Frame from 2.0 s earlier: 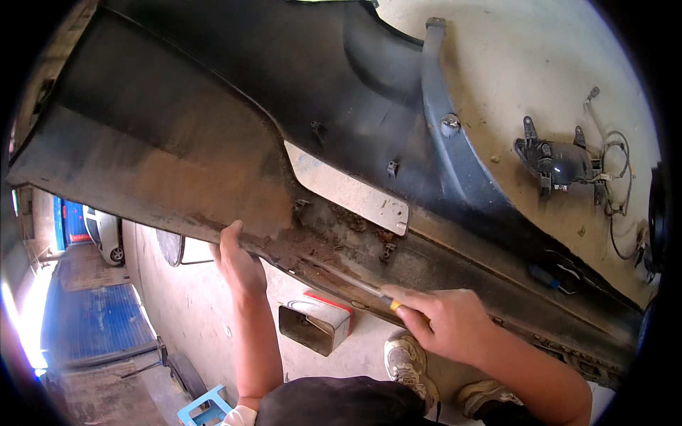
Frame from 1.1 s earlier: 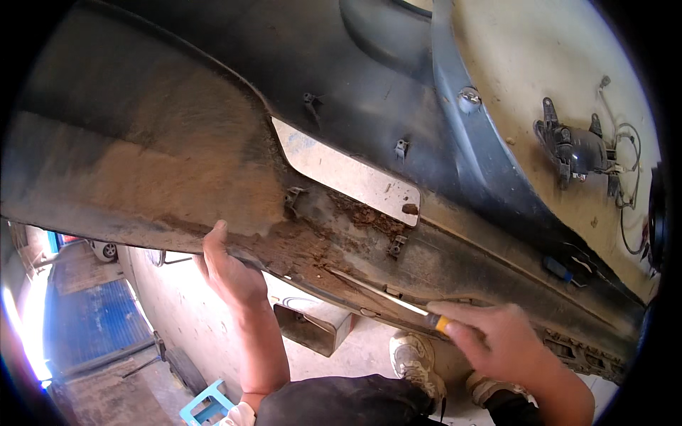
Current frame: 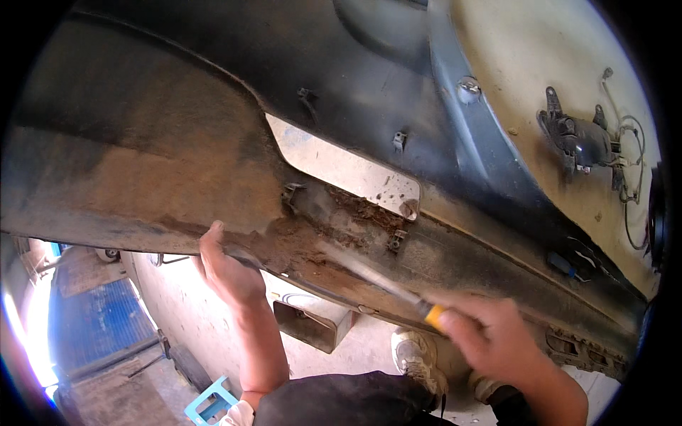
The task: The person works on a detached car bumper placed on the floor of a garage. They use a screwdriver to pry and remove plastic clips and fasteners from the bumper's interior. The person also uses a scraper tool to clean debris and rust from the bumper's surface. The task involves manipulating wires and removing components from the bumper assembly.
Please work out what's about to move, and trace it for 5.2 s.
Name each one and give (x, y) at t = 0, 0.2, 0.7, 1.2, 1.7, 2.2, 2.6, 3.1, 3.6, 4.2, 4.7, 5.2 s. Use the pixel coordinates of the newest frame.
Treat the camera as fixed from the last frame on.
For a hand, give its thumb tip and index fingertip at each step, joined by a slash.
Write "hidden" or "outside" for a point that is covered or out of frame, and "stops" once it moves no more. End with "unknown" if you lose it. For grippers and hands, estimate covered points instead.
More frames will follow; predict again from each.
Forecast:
yellow-handled screwdriver: (405, 295) (422, 276) (397, 285) (394, 299) (383, 284) (430, 304) (430, 296) (402, 303) (432, 310) (471, 254) (411, 255) (392, 297)
right hand: (444, 319)/(435, 298) (451, 294)/(447, 277) (437, 318)/(431, 288) (425, 321)/(423, 300) (419, 305)/(416, 283) (462, 320)/(458, 300) (463, 316)/(459, 296) (445, 329)/(441, 305) (479, 345)/(472, 291) (479, 344)/(491, 276) (456, 332)/(455, 264) (441, 332)/(438, 270)

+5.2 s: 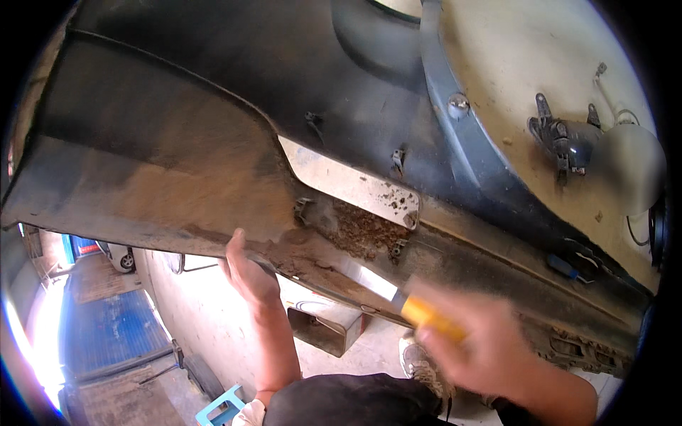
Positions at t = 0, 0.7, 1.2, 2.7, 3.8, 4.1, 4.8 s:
yellow-handled screwdriver: (388, 292) (472, 258) (536, 254) (427, 306) (404, 241) (372, 287) (398, 261)
left hand: (239, 230)/(233, 217) (235, 230)/(228, 216) (230, 234)/(222, 223) (235, 231)/(225, 214) (223, 226)/(224, 214) (222, 227)/(224, 214) (227, 231)/(226, 217)
right hand: (432, 323)/(430, 268) (488, 333)/(502, 269) (512, 351)/(523, 293) (470, 369)/(474, 308) (455, 311)/(446, 254) (418, 324)/(401, 290) (427, 289)/(416, 257)

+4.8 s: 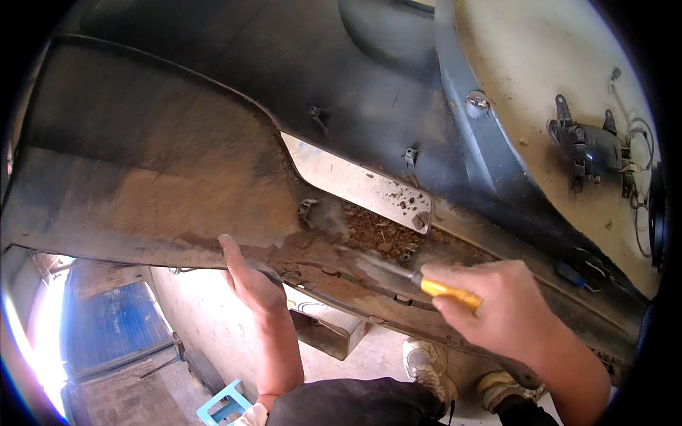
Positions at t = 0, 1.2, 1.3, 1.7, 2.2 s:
yellow-handled screwdriver: (407, 275) (376, 338) (378, 322) (424, 302) (525, 266)
left hand: (220, 239)/(220, 222) (205, 246)/(217, 226) (209, 241)/(218, 229) (212, 243)/(230, 225) (212, 253)/(226, 209)
right hand: (437, 305)/(427, 271) (411, 378)/(411, 315) (429, 392)/(426, 325) (437, 397)/(444, 331) (460, 380)/(480, 295)

